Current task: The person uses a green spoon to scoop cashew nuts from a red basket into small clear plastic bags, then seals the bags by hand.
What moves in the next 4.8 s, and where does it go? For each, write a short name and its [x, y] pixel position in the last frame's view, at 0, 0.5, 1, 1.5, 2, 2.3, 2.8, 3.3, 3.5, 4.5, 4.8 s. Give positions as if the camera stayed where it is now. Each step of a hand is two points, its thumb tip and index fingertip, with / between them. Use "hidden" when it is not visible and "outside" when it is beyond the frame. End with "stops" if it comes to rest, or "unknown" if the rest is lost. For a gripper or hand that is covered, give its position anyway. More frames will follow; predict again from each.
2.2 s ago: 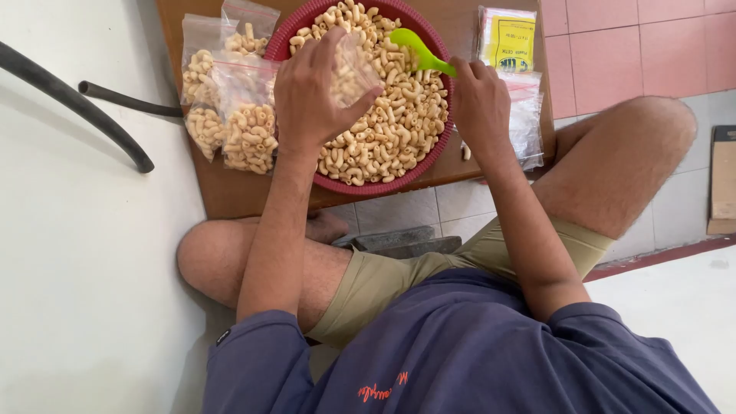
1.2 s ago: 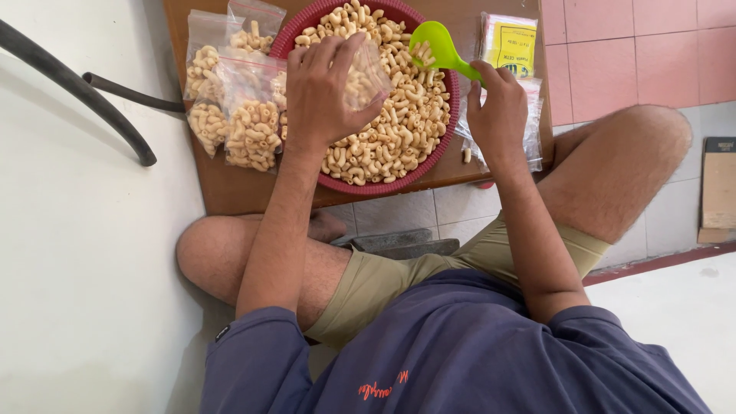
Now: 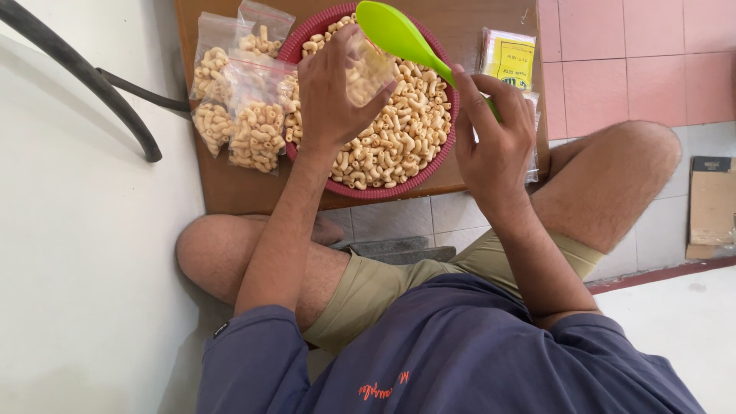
green plastic spoon: [416, 48] [444, 56] [422, 73] [433, 71] [435, 40] [430, 39] [419, 42] [429, 70] [418, 83] stops
small clear zip bag of cashews: [368, 70] [347, 57] [349, 59] [357, 61] [364, 66] [364, 65] [365, 70] [351, 58] [353, 62] [358, 68] [358, 68]
left hand: [395, 81]/[358, 29] [375, 63]/[346, 20] [376, 65]/[348, 17] [385, 70]/[353, 24] [390, 80]/[362, 32] [389, 79]/[363, 30] [392, 80]/[367, 32] [379, 80]/[352, 25] [378, 75]/[353, 32] [389, 74]/[366, 34] [389, 74]/[364, 35]
right hand: [461, 96]/[462, 69] [478, 81]/[471, 63] [451, 102]/[447, 81] [466, 100]/[458, 82] [483, 86]/[473, 58] [482, 88]/[475, 59] [476, 92]/[468, 66] [454, 91]/[452, 75] [451, 108]/[440, 89] stops

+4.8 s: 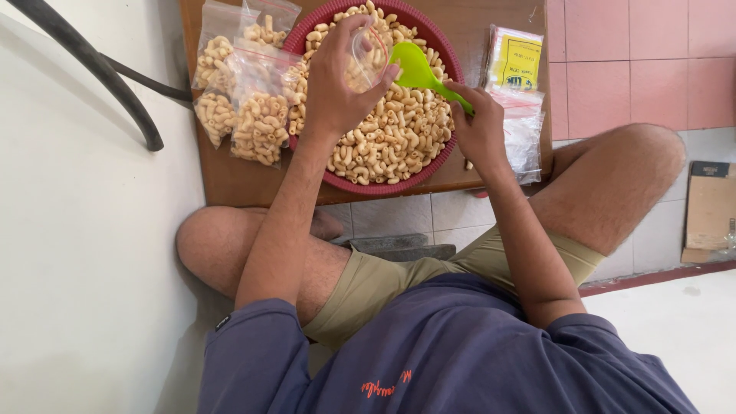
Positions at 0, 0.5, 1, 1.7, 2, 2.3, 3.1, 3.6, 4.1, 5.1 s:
green plastic spoon: [423, 75] [399, 80] [414, 64] [440, 15] [441, 69] [420, 78] [440, 64] [420, 78] [440, 56] [455, 45]
small clear zip bag of cashews: [366, 59] [354, 49] [352, 43] [355, 49] stops
left hand: [397, 65]/[373, 25] [384, 55]/[359, 16] [380, 49]/[354, 9] [388, 55]/[359, 12] [389, 58]/[360, 14] [394, 62]/[362, 14] [386, 57]/[359, 13] [387, 55]/[360, 17] [392, 62]/[365, 21] [393, 62]/[367, 16]
right hand: [455, 103]/[446, 83] [434, 106]/[427, 85] [449, 94]/[438, 79] [488, 76]/[483, 42] [472, 98]/[463, 76] [450, 111]/[442, 92] [475, 93]/[467, 72] [448, 105]/[442, 87] [475, 90]/[467, 68] [493, 85]/[478, 58]

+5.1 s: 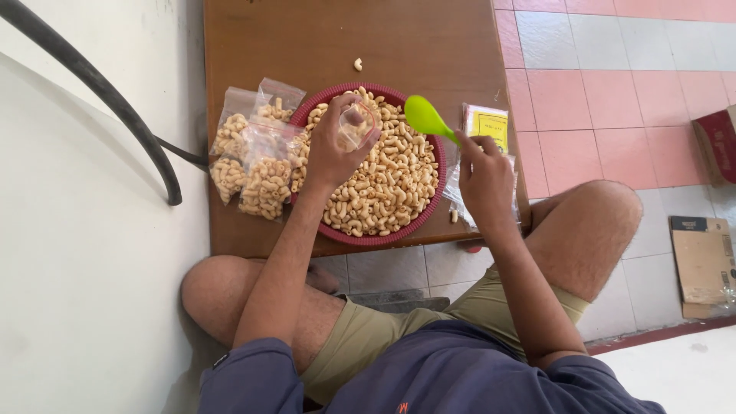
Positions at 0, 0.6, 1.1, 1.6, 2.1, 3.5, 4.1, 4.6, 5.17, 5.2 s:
green plastic spoon: [432, 122] [417, 142] [424, 126] [408, 146] [422, 144] [415, 135] [415, 129] [419, 123] [417, 105] [416, 103]
right hand: [466, 151]/[451, 131] [441, 168]/[434, 151] [453, 152]/[446, 134] [435, 167]/[424, 151] [450, 164]/[441, 147] [444, 154]/[433, 141] [445, 146]/[433, 134] [450, 142]/[439, 127] [451, 135]/[442, 115] [450, 133]/[441, 113]

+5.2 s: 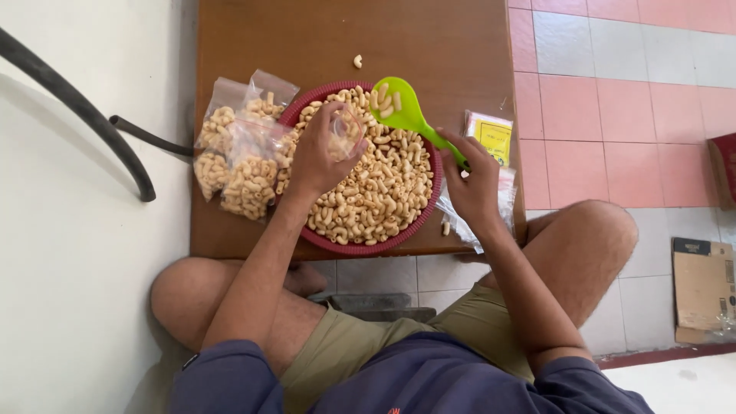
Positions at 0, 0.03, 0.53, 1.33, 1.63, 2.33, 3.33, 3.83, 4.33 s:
green plastic spoon: [412, 116] [411, 114] [387, 114] [404, 113] [410, 136] [420, 124] [397, 127] [395, 127] [404, 127]
right hand: [446, 150]/[438, 128] [445, 149]/[436, 127] [428, 155]/[417, 131] [439, 156]/[432, 132] [436, 166]/[425, 148] [456, 159]/[445, 136] [443, 162]/[428, 140] [445, 164]/[431, 141] [455, 166]/[442, 142]

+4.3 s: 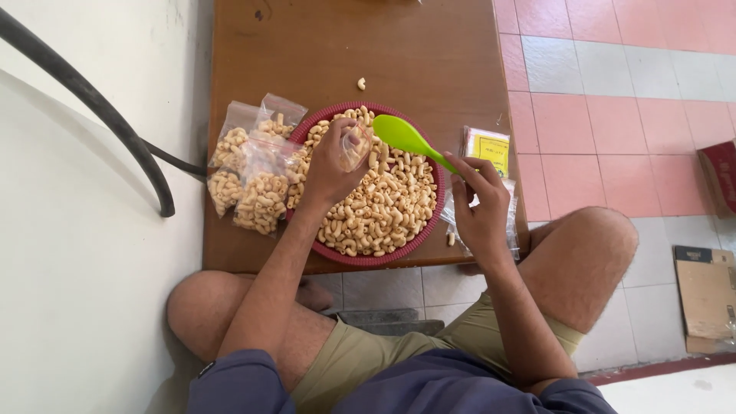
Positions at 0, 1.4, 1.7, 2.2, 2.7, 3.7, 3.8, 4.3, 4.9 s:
green plastic spoon: [411, 140] [423, 141] [399, 138] [418, 132] [407, 164] [419, 139] [411, 136] [424, 120] [411, 153]
right hand: [459, 176]/[447, 153] [458, 177]/[450, 158] [440, 179]/[430, 157] [455, 173]/[448, 149] [438, 190]/[428, 174] [457, 176]/[446, 151] [450, 176]/[440, 151] [462, 160]/[454, 136] [436, 172]/[425, 159]

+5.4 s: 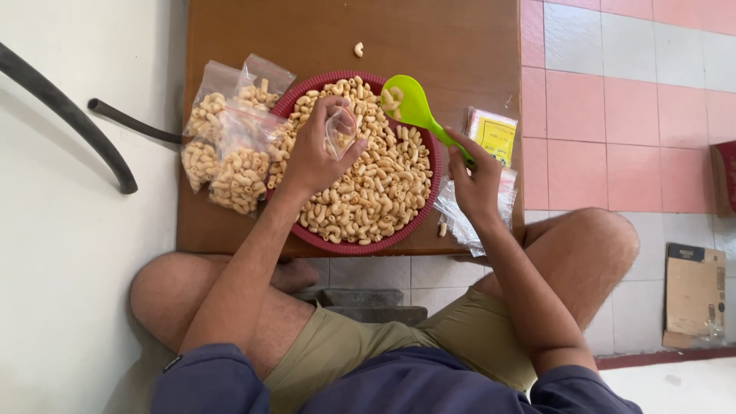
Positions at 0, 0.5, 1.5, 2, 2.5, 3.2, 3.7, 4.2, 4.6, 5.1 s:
green plastic spoon: [419, 112] [390, 124] [409, 135] [415, 117] [395, 127] [417, 122] [402, 141] [412, 134] [413, 135] [415, 141]
small clear zip bag of cashews: [339, 132] [346, 136] [330, 141] [346, 136] [349, 139] [342, 136] [340, 134] [347, 133] [356, 129] [367, 127]
left hand: [367, 146]/[346, 108] [371, 152]/[348, 108] [357, 136]/[341, 111] [368, 144]/[351, 111] [369, 149]/[351, 114] [366, 140]/[349, 107] [364, 140]/[345, 109] [369, 138]/[350, 104] [378, 133]/[358, 103] [387, 132]/[370, 103]
right hand: [455, 147]/[447, 125] [437, 167]/[427, 147] [444, 160]/[431, 144] [458, 161]/[448, 136] [446, 174]/[433, 152] [452, 160]/[444, 140] [435, 160]/[425, 151] [442, 157]/[435, 143] [448, 155]/[436, 147] [451, 157]/[437, 150]

